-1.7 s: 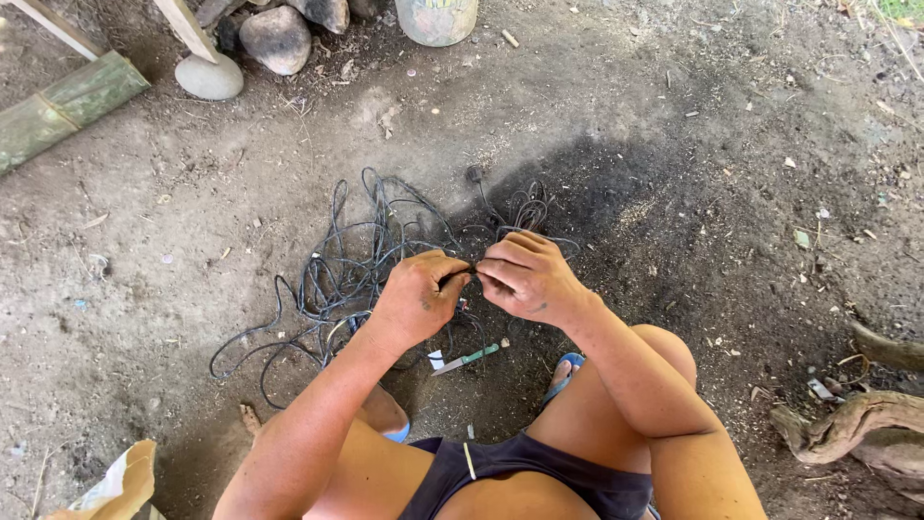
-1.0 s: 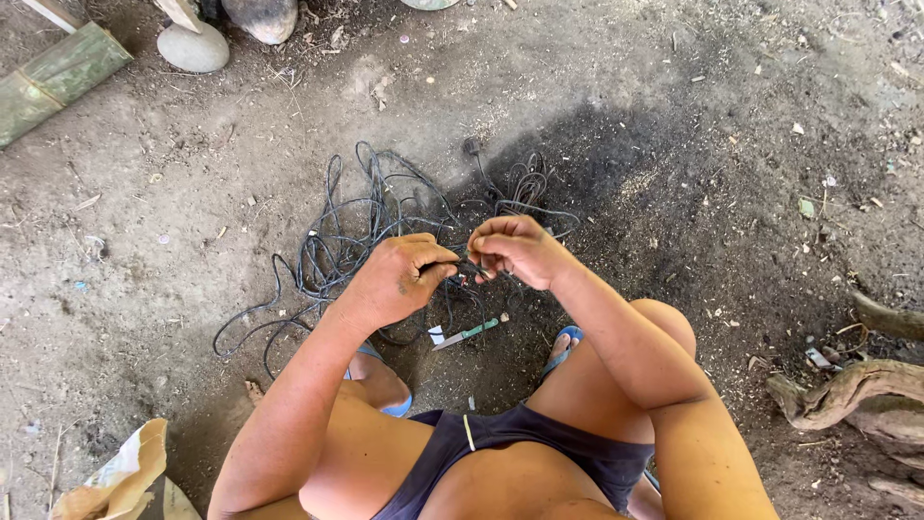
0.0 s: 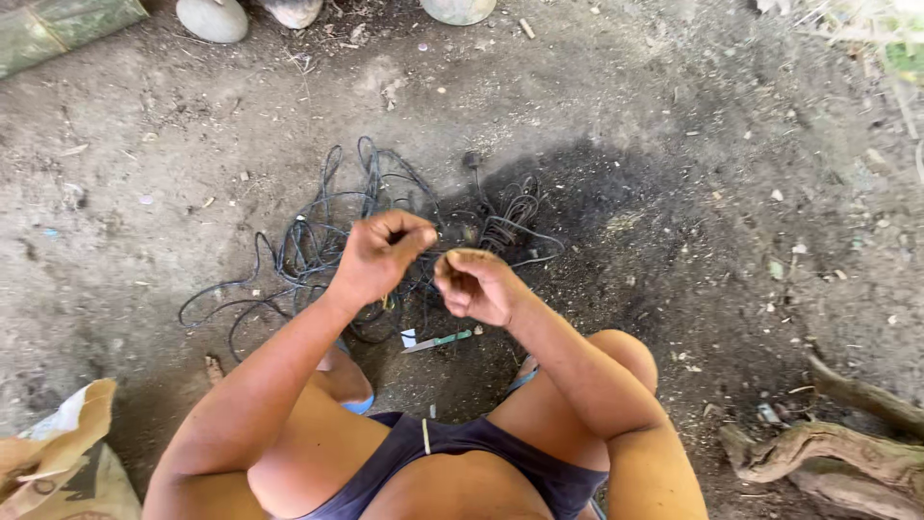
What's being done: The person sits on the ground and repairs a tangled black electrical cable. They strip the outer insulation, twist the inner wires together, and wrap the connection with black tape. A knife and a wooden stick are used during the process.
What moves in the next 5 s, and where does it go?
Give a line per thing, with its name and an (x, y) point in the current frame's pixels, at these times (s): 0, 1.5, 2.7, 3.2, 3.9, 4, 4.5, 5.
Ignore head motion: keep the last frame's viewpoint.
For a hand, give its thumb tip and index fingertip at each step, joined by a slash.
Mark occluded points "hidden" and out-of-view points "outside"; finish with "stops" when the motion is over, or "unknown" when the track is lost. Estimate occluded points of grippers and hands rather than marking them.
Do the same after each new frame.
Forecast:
black cable with yellow inner wire: (422, 253) (422, 264) (411, 267) (428, 265) (414, 226) (415, 229) (425, 230) (390, 214)
left hand: (431, 234)/(432, 236) (432, 264)/(431, 261) (424, 256)/(420, 267) (420, 274)/(429, 257) (407, 223)/(415, 240) (413, 228)/(421, 246) (426, 224)/(425, 232) (396, 197)/(402, 197)
right hand: (455, 259)/(443, 271) (448, 246)/(443, 255) (440, 269)/(432, 265) (448, 244)/(443, 239) (459, 240)/(461, 216) (461, 246)/(467, 213) (450, 249)/(452, 256) (440, 316)/(442, 322)

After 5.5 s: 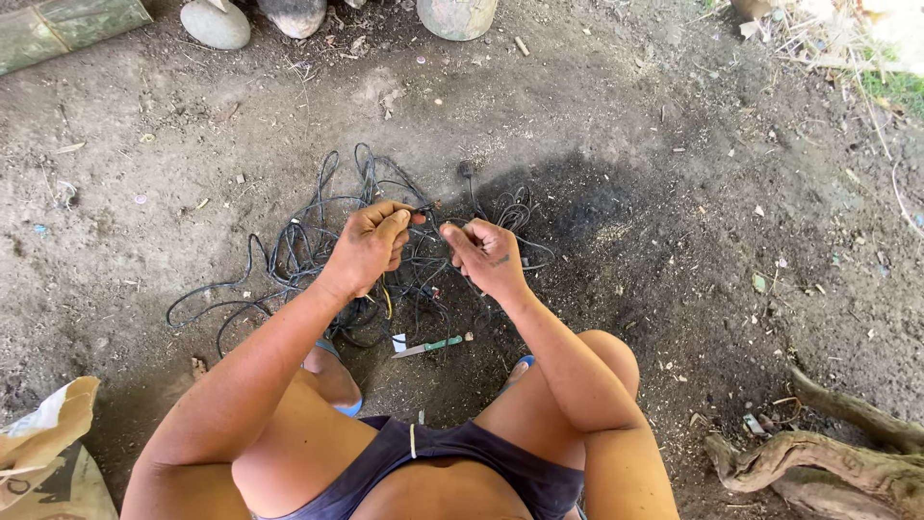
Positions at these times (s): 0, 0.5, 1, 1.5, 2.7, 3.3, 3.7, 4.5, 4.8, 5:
black cable with yellow inner wire: (410, 215) (412, 218) (431, 226) (453, 189) (449, 210) (447, 227) (440, 222) (423, 242) stops
left hand: (405, 213)/(420, 223) (409, 216)/(425, 226) (432, 228)/(438, 242) (454, 171)/(456, 173) (463, 186)/(464, 209) (454, 233)/(445, 235) (448, 212)/(449, 219) (443, 232)/(434, 250) (437, 222)/(430, 242) (440, 220)/(432, 241)
right hand: (450, 236)/(462, 256) (444, 230)/(433, 232) (447, 228)/(445, 225) (470, 178)/(478, 193) (487, 220)/(490, 203) (466, 222)/(465, 221) (472, 223)/(460, 229) (458, 242)/(456, 227) (459, 241)/(451, 242) (476, 240)/(477, 198)

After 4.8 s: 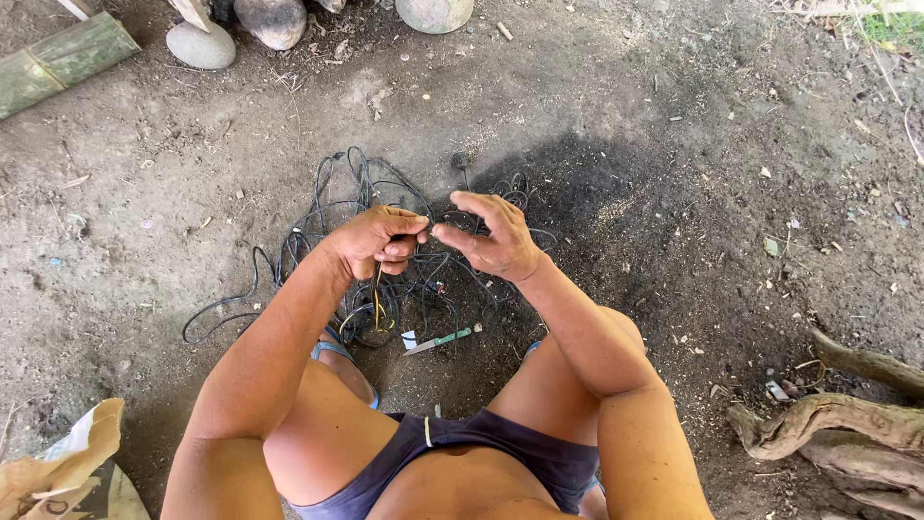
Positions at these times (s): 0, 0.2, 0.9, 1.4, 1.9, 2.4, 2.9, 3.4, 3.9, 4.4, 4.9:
black cable with yellow inner wire: (404, 238) (407, 237) (394, 218) (406, 198) (414, 202) (422, 226) (433, 229) (414, 217) (413, 220) (443, 241) (427, 235)
left hand: (423, 218)/(419, 238) (426, 216)/(420, 237) (399, 175)/(407, 194) (404, 184)/(420, 198) (414, 193)/(427, 205) (426, 212)/(431, 233) (436, 228)/(429, 229) (418, 211)/(423, 216) (417, 229)/(429, 209) (426, 261)/(439, 240) (427, 212)/(438, 208)
right hand: (444, 234)/(434, 235) (462, 232)/(459, 190) (406, 289)/(407, 290) (466, 220)/(460, 208) (487, 197)/(477, 195) (444, 227)/(442, 218) (452, 207)/(452, 215) (499, 177)/(500, 154) (473, 198)/(471, 189) (452, 228)/(451, 234) (409, 262)/(415, 275)

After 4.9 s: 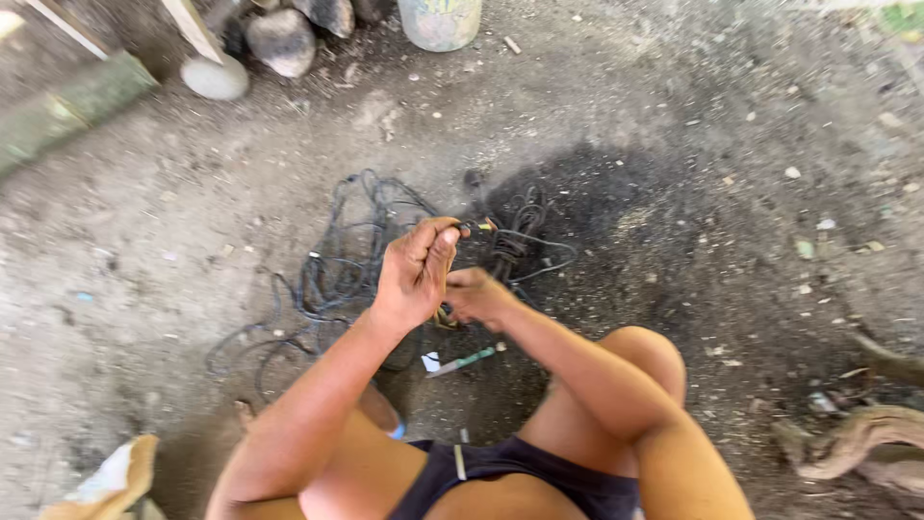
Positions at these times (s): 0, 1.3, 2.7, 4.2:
black cable with yellow inner wire: (450, 260) (450, 245) (461, 284) (443, 259)
left hand: (452, 239)/(462, 234) (447, 245)/(449, 234) (450, 298)/(453, 289) (442, 229)/(451, 233)
right hand: (432, 287)/(439, 300) (466, 248)/(464, 241) (474, 264)/(473, 270) (458, 251)/(458, 253)

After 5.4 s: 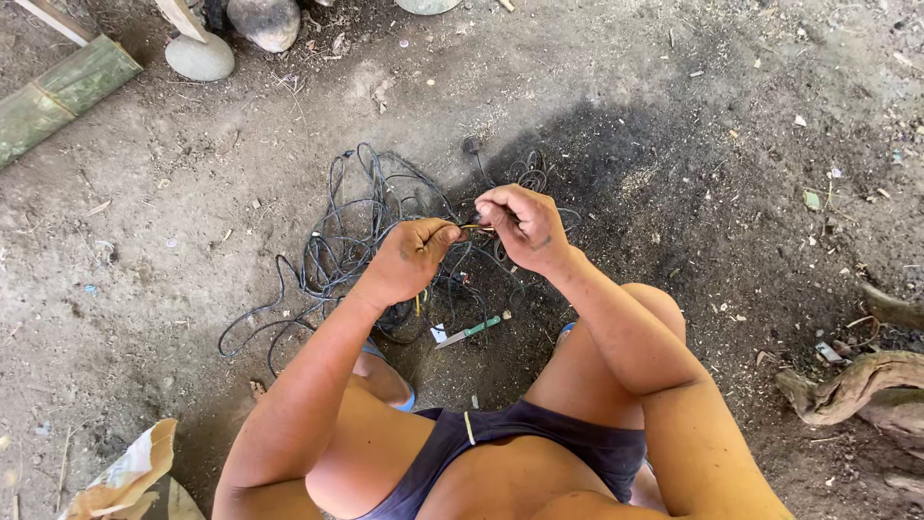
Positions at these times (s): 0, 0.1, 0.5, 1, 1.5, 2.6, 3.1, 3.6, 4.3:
black cable with yellow inner wire: (459, 230) (461, 249) (446, 229) (455, 226) (448, 203) (483, 210) (466, 197) (474, 233) (444, 202)
small black insulation scrap: (488, 217) (510, 177) (543, 156) (455, 81) stops
left hand: (452, 235)/(453, 244) (463, 246)/(465, 246) (436, 240)/(458, 226) (452, 237)/(464, 223) (435, 210)/(441, 204) (422, 271)/(412, 222) (448, 225)/(454, 220) (433, 254)/(435, 229) (415, 200)/(415, 193)
right hand: (480, 205)/(481, 205) (514, 168)/(508, 171) (532, 158)/(533, 149) (481, 219)/(476, 228) (492, 204)/(481, 192) (558, 125)/(540, 143) (622, 106)/(648, 80) (482, 205)/(482, 209) (498, 204)/(492, 209)

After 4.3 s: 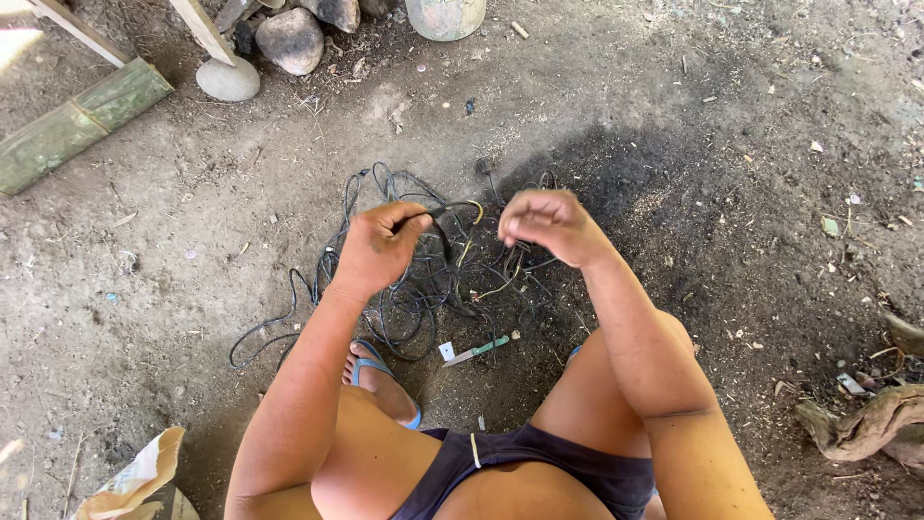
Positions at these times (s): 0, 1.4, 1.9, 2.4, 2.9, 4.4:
black cable with yellow inner wire: (455, 224) (436, 231) (439, 246) (422, 230) (399, 215) (459, 237)
left hand: (426, 221)/(426, 214) (417, 232)/(418, 233) (430, 244)/(431, 246) (391, 200)/(392, 205) (305, 179)/(309, 186) (438, 243)/(449, 229)
right hand: (507, 226)/(501, 231) (477, 248)/(454, 233) (459, 258)/(446, 249) (466, 266)/(464, 261) (498, 248)/(497, 251) (487, 236)/(487, 241)

